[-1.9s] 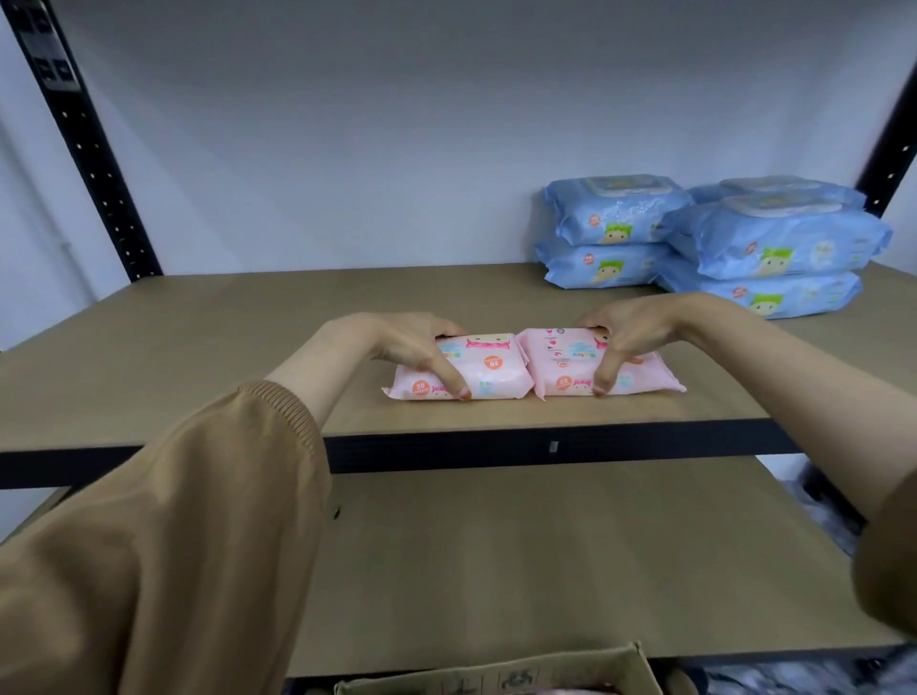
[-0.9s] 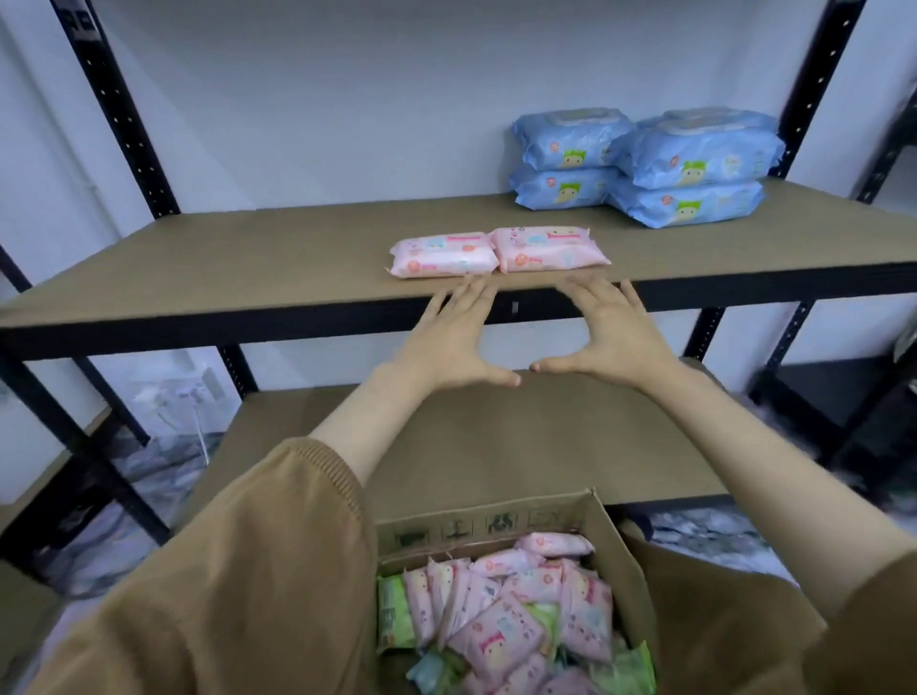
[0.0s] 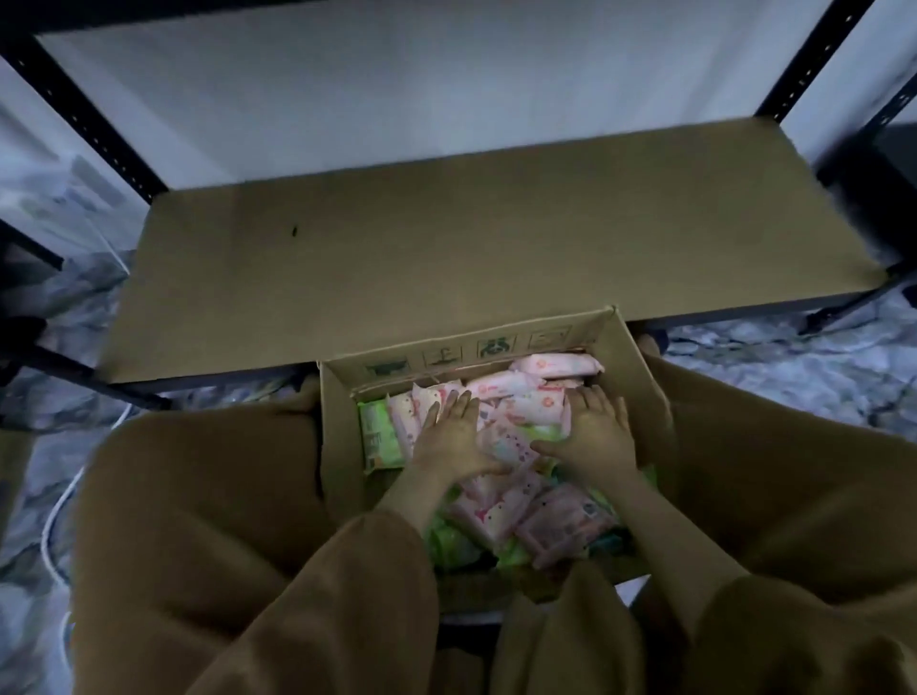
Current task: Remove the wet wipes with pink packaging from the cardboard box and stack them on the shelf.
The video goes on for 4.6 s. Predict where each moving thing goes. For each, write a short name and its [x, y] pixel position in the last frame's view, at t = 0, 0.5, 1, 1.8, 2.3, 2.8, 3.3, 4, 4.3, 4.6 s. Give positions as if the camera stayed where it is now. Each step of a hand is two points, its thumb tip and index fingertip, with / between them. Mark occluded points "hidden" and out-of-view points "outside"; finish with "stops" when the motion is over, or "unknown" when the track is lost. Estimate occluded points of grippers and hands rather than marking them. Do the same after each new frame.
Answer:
pink wet wipes pack: [499, 451] [503, 451] [505, 453] [438, 350] [373, 203] outside outside outside outside outside
pink wet wipes pack: [594, 443] [586, 421] [589, 423] [575, 338] [621, 163] outside outside outside outside outside
left hand: [511, 461]/[474, 386] [528, 476]/[475, 419] [523, 479]/[475, 421] [469, 375]/[414, 307] [419, 272]/[330, 167] outside outside outside outside outside
right hand: [528, 434]/[572, 376] [552, 439]/[611, 430] [555, 430]/[609, 435] [543, 385]/[610, 331] [577, 260]/[684, 123] outside outside outside outside outside

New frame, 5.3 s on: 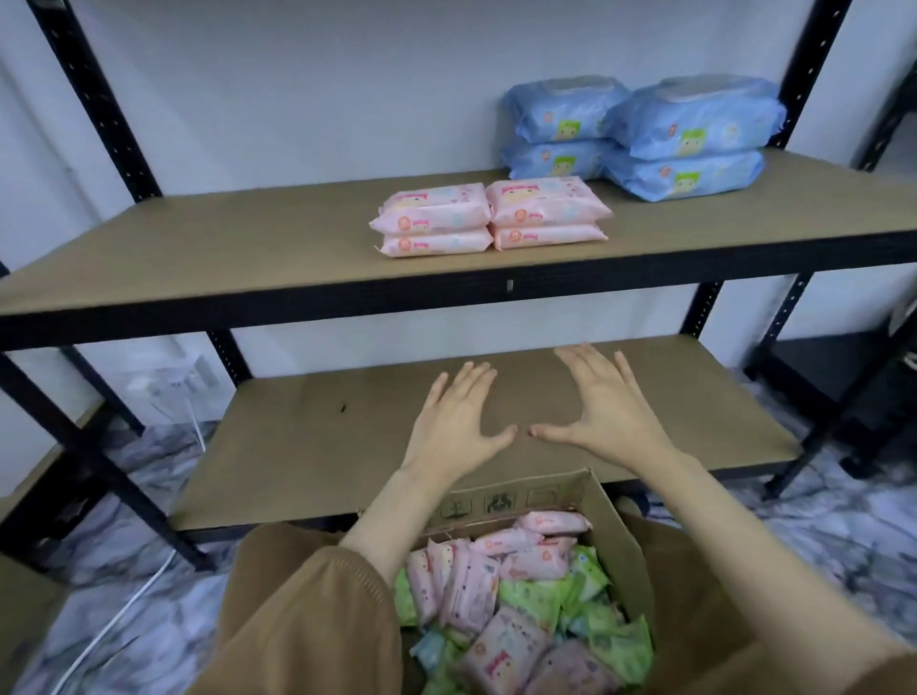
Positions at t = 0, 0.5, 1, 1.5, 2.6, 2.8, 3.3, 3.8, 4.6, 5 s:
pink wet wipes pack: [470, 590] [470, 590] [470, 590] [477, 581] [479, 594] [465, 594] [457, 593] [470, 545] [457, 376] [433, 239]
pink wet wipes pack: [539, 560] [539, 560] [539, 560] [539, 560] [531, 565] [549, 575] [549, 580] [552, 540] [559, 365] [571, 225]
left hand: [518, 415]/[495, 353] [510, 528]/[482, 477] [489, 594]/[453, 549] [471, 586]/[451, 567] [503, 619]/[451, 567] [473, 613]/[448, 564] [463, 621]/[444, 566] [479, 572]/[456, 514] [458, 404]/[440, 333] [433, 292]/[416, 201]
right hand: [523, 421]/[552, 337] [516, 533]/[542, 468] [528, 584]/[553, 524] [540, 587]/[545, 537] [515, 589]/[561, 553] [541, 607]/[575, 560] [545, 619]/[569, 565] [547, 585]/[573, 525] [552, 406]/[585, 333] [571, 283]/[598, 190]

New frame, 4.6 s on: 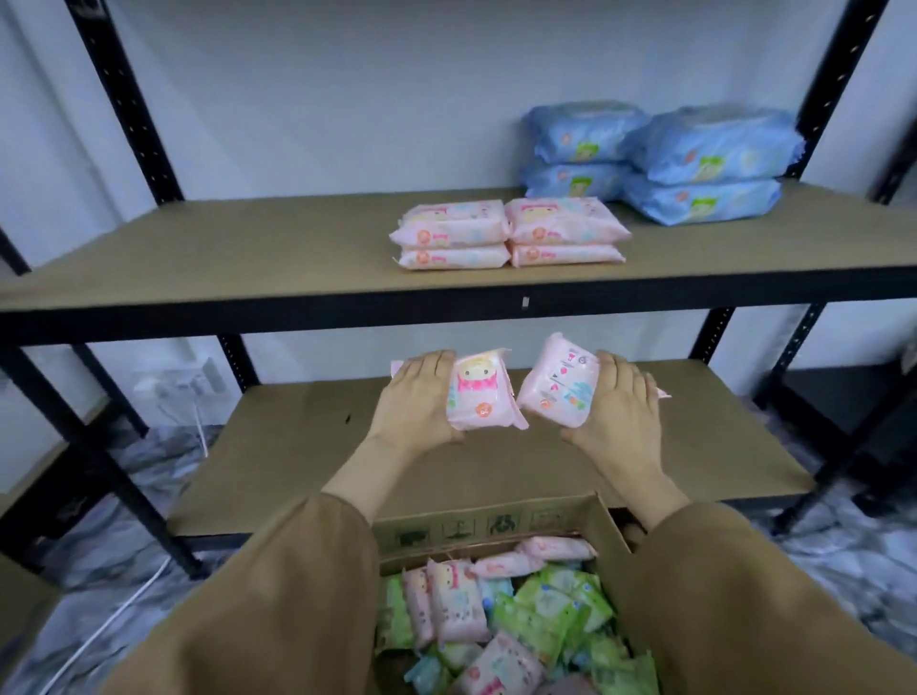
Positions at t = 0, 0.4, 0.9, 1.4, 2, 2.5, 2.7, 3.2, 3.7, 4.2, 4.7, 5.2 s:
pink wet wipes pack: [453, 257] [453, 257] [453, 257] [453, 257] [453, 257] [453, 257] [453, 257] [465, 244] [427, 215] [422, 195] stops
pink wet wipes pack: [565, 254] [565, 254] [565, 254] [565, 254] [565, 254] [565, 254] [565, 254] [540, 248] [486, 213] [476, 195] stops
pink wet wipes pack: [450, 225] [450, 225] [450, 225] [450, 225] [450, 225] [450, 225] [450, 225] [465, 209] [424, 188] [419, 175] stops
pink wet wipes pack: [565, 221] [565, 221] [565, 221] [565, 221] [565, 221] [565, 221] [565, 221] [539, 223] [484, 194] [474, 179] stops
pink wet wipes pack: [470, 391] [454, 253] [456, 163] [457, 185] [455, 191] [466, 183] [466, 183] [454, 180] [420, 167] [418, 156] stops
pink wet wipes pack: [573, 384] [591, 245] [580, 160] [562, 189] [562, 194] [556, 188] [556, 188] [548, 194] [490, 172] [476, 158] stops
left hand: [469, 420]/[453, 347] [450, 306]/[437, 216] [452, 220]/[445, 143] [457, 237]/[453, 198] [459, 238]/[458, 201] [461, 247]/[462, 147] [472, 260]/[468, 149] [458, 236]/[461, 163] [416, 215]/[416, 154] [411, 199]/[415, 143] stops
right hand: [564, 426]/[600, 353] [588, 303]/[618, 212] [578, 216]/[585, 130] [557, 233]/[542, 178] [562, 238]/[541, 192] [556, 240]/[553, 141] [550, 261]/[556, 146] [565, 285]/[554, 209] [503, 211]/[493, 160] [492, 179]/[484, 146] [486, 189]/[483, 147] [486, 189]/[482, 144]

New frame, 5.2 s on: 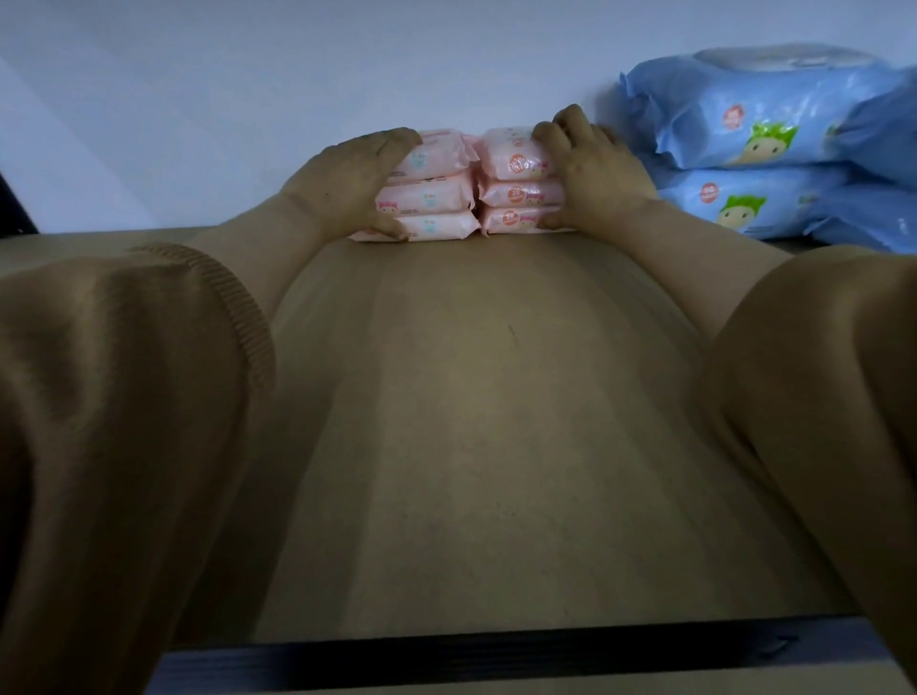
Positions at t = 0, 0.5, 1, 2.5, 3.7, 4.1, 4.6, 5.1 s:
pink wet wipes pack: [427, 225] [404, 208] stops
pink wet wipes pack: [424, 195] [404, 121] stops
pink wet wipes pack: [524, 192] [545, 192] stops
pink wet wipes pack: [424, 155] [394, 97] stops
left hand: [405, 234]/[416, 132] [419, 226]/[409, 88] [490, 226]/[462, 59] outside outside outside outside outside
right hand: [546, 215]/[541, 133] [518, 217]/[544, 107] [571, 252]/[652, 68] outside outside outside outside outside

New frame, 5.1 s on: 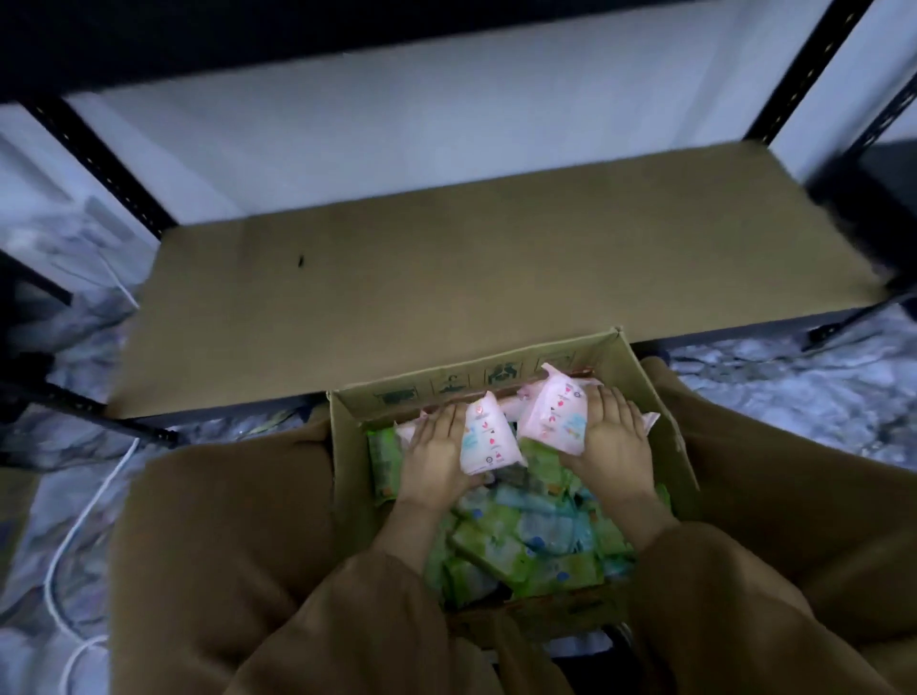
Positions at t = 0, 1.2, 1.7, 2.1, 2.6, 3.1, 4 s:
pink wet wipes pack: [476, 437] outside outside outside outside stops
pink wet wipes pack: [569, 414] outside outside outside outside stops
left hand: [488, 471]/[459, 396] outside outside outside outside outside [505, 428]/[465, 345]
right hand: [563, 490]/[589, 411] outside outside outside outside outside [541, 431]/[579, 341]

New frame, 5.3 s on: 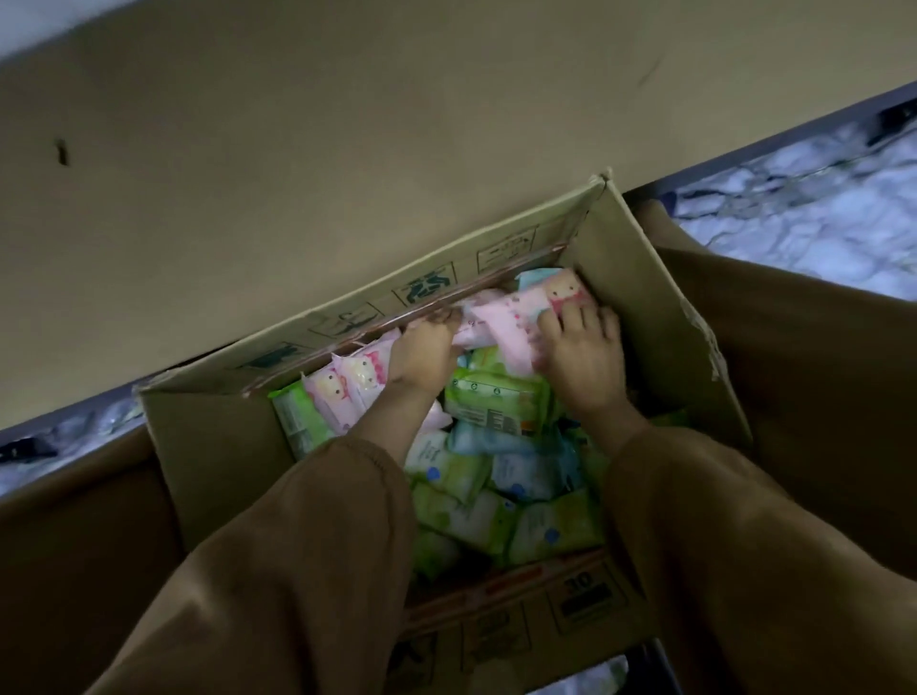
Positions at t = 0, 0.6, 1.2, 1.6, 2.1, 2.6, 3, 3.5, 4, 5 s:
pink wet wipes pack: [461, 324] [475, 372] [453, 357] [327, 355] hidden hidden hidden hidden hidden hidden
pink wet wipes pack: [533, 315] [537, 376] [541, 360] [542, 282] hidden hidden hidden hidden hidden hidden
left hand: [454, 340]/[458, 296] [481, 414]/[466, 355] [464, 385]/[432, 306] [385, 384]/[294, 250] unknown
right hand: [549, 391]/[552, 352] [533, 418]/[521, 317] [528, 437]/[567, 345] [533, 369]/[589, 231] unknown

